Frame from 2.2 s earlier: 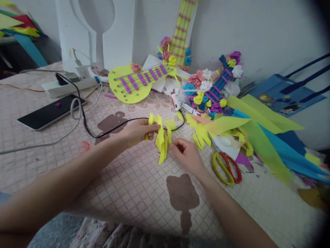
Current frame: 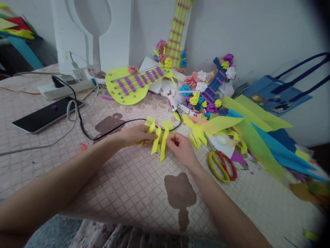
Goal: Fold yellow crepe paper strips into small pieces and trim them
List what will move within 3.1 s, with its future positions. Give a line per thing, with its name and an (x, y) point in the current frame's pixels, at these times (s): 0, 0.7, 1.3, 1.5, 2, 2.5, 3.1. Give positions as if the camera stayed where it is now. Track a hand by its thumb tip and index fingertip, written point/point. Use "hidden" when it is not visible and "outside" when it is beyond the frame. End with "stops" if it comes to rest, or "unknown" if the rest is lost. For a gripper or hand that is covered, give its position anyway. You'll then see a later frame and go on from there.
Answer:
left hand: (160, 139)/(156, 142) (163, 137)/(159, 139) (164, 137)/(159, 140) (164, 136)/(160, 138) (165, 138)/(160, 140) (166, 140)/(160, 144) (164, 134)/(161, 137)
right hand: (167, 141)/(168, 144) (163, 142)/(165, 141) (163, 142)/(164, 145) (167, 138)/(169, 143) (167, 138)/(169, 144) (165, 142)/(167, 146) (162, 145)/(159, 128)

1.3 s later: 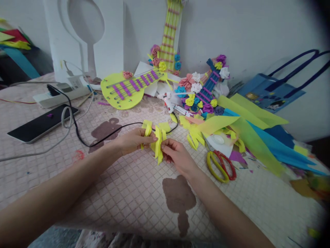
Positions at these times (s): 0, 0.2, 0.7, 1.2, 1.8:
right hand: (160, 145)/(161, 148) (163, 141)/(166, 145) (163, 141)/(166, 146) (161, 144)/(164, 149) (159, 148)/(155, 132)

